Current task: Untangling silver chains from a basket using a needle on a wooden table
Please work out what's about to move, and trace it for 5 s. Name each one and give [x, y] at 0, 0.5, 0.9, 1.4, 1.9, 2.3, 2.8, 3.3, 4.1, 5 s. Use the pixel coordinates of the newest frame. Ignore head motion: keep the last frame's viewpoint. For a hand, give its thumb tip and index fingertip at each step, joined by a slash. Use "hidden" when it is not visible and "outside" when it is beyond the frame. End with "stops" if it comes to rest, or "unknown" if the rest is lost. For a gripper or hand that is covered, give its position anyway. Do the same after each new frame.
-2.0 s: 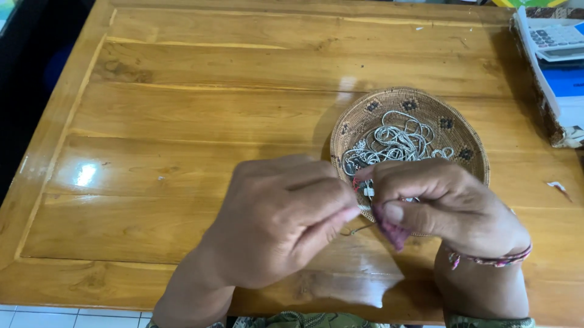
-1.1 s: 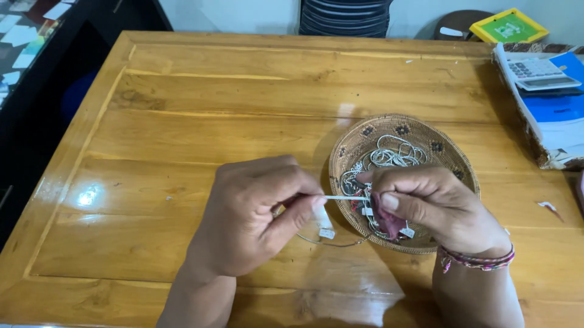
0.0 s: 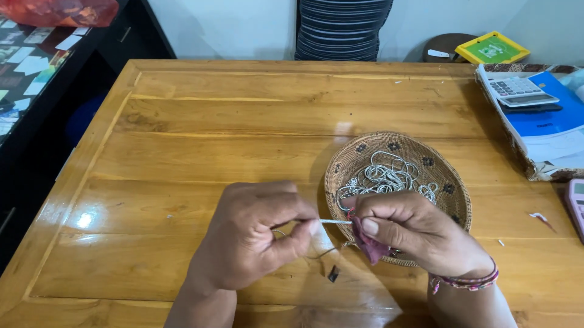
silver chain necklace: [332, 221] [333, 235] [339, 229] [342, 236] [340, 231] [337, 224] [334, 213] [329, 208] [342, 218] [332, 224]
small maroon polishing cloth: [369, 242] [367, 250] [363, 248] [362, 244] [367, 246] [367, 243] [378, 232] [378, 231] [368, 236] [363, 242]
left hand: [317, 219]/[311, 228] [341, 231]/[341, 236] [340, 228]/[335, 233] [346, 224]/[330, 231] [342, 226]/[335, 235] [332, 220]/[330, 227] [322, 210]/[310, 225] [311, 204]/[292, 224] [336, 214]/[321, 229] [326, 206]/[304, 228]
right hand: [363, 223]/[376, 251] [361, 231]/[372, 263] [356, 227]/[371, 259] [353, 221]/[366, 250] [357, 226]/[372, 257] [354, 224]/[372, 251] [367, 212]/[383, 242] [371, 210]/[386, 242] [364, 219]/[376, 249] [362, 225]/[366, 252]

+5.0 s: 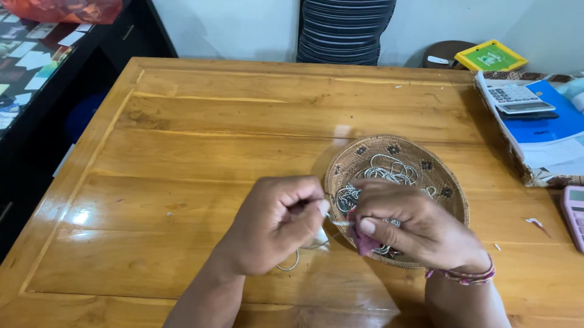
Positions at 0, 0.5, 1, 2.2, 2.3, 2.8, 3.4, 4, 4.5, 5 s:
silver chain necklace: [334, 222] [343, 221] [305, 250] [315, 253] [315, 256] [317, 260] [300, 245] [290, 252] [293, 261] [310, 264]
small maroon polishing cloth: [364, 240] [364, 237] [353, 235] [365, 247] [357, 241] [347, 247] [356, 222] [336, 232] [331, 241] [333, 240]
left hand: [328, 204]/[306, 225] [345, 227]/[330, 233] [331, 209]/[321, 219] [326, 221]/[325, 233] [333, 222]/[327, 233] [340, 226]/[322, 239] [322, 192]/[304, 210] [323, 200]/[312, 209] [310, 221]/[313, 221] [318, 241]/[318, 248]
right hand: [364, 223]/[367, 251] [361, 218]/[369, 243] [351, 223]/[351, 240] [356, 229]/[373, 257] [355, 221]/[363, 255] [347, 227]/[350, 259] [351, 205]/[360, 231] [335, 218]/[333, 243] [330, 228]/[328, 247] [337, 233]/[327, 244]

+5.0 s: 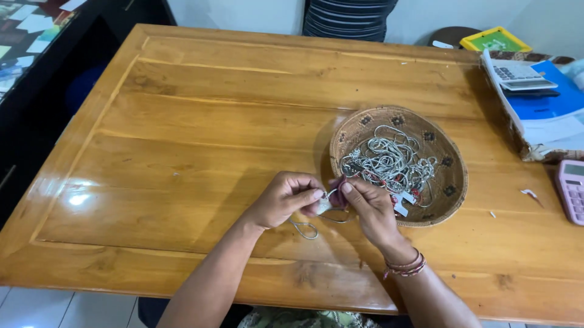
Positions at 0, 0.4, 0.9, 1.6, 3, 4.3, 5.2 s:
silver chain necklace: [315, 216] [317, 210] [279, 209] stops
small maroon polishing cloth: [338, 194] [382, 172] [336, 165] [334, 179] [330, 176] [343, 174] [334, 180]
left hand: [323, 195]/[323, 202] [313, 170]/[327, 168] [336, 171]/[346, 149] [335, 184]/[349, 173] [328, 179]/[336, 159] [337, 187]/[349, 166] [333, 178]/[345, 162]
right hand: [342, 187]/[332, 198] [394, 167]/[379, 163] [342, 156]/[342, 162] [345, 164]/[337, 176] [336, 168]/[331, 186] [352, 163]/[344, 184] [335, 172]/[338, 191]

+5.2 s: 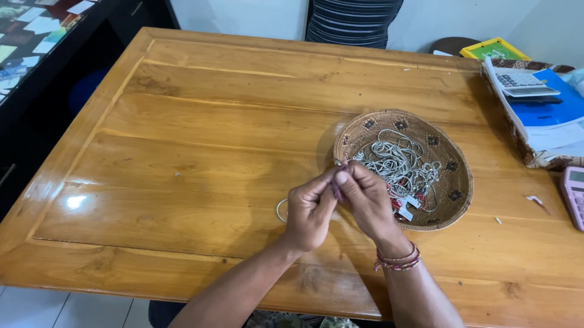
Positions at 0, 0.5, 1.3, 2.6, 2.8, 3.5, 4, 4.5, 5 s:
silver chain necklace: [280, 209] [337, 178] [324, 210] [326, 215] [284, 210] [284, 209] [283, 208] [307, 216] [307, 213]
small maroon polishing cloth: [338, 182] [355, 183] [363, 178] [333, 183] [333, 174] [331, 174] [340, 176] [326, 189] [331, 192]
left hand: [337, 179]/[350, 162] [339, 187]/[343, 164] [335, 181]/[345, 176] [332, 174]/[344, 177] [336, 173]/[343, 189] [334, 182]/[349, 168] [344, 192]/[360, 171] [318, 159]/[328, 153] [320, 156]/[326, 156]
right hand: [339, 174]/[342, 194] [357, 168]/[345, 152] [358, 176]/[352, 177] [337, 174]/[338, 173] [336, 167]/[337, 169] [333, 174]/[330, 184] [346, 167]/[333, 188] [330, 181]/[325, 187] [329, 170]/[328, 198]

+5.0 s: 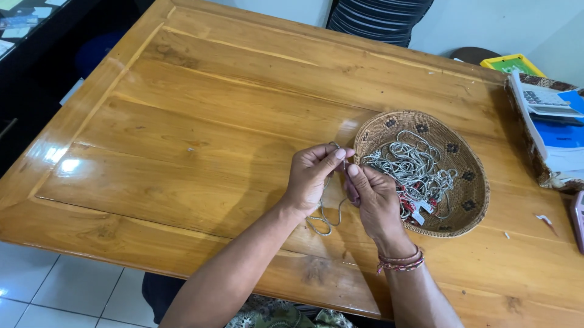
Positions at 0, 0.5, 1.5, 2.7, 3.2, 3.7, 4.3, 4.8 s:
silver chain necklace: [324, 205] [323, 207] [321, 209] [335, 192] [335, 186] [322, 182] stops
small maroon polishing cloth: [351, 187] [348, 186] [353, 181] [389, 165] [362, 165] [347, 156] [338, 156] [331, 153]
left hand: [346, 149]/[351, 149] [354, 154]/[357, 154] [342, 151]/[347, 151] [360, 135]/[361, 118] [360, 148]/[362, 128] [338, 140]/[336, 123] [332, 135]/[328, 117] [328, 136]/[325, 121]
right hand: [352, 164]/[348, 192] [351, 166]/[341, 191] [355, 170]/[354, 186] [392, 162]/[379, 164] [359, 160]/[354, 170] [344, 138]/[344, 166] [343, 132]/[330, 163] [329, 149]/[334, 146]

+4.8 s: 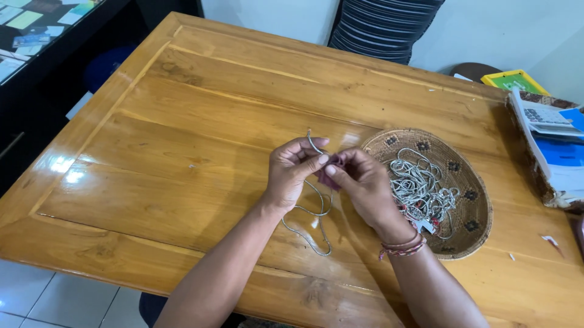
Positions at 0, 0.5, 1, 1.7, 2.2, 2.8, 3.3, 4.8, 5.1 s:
left hand: [326, 157]/[323, 142] [335, 159]/[331, 143] [326, 154]/[321, 135] [327, 154]/[322, 135] [326, 154]/[322, 136] [316, 145]/[313, 128] [323, 149]/[318, 136] [319, 147]/[314, 134] [324, 152]/[320, 136]
right hand: [327, 170]/[332, 167] [335, 163]/[327, 169] [322, 174]/[319, 175] [334, 167]/[325, 179] [330, 171]/[325, 190] [335, 171]/[330, 167] [326, 170]/[323, 178] [326, 168]/[322, 184] [337, 160]/[338, 180]

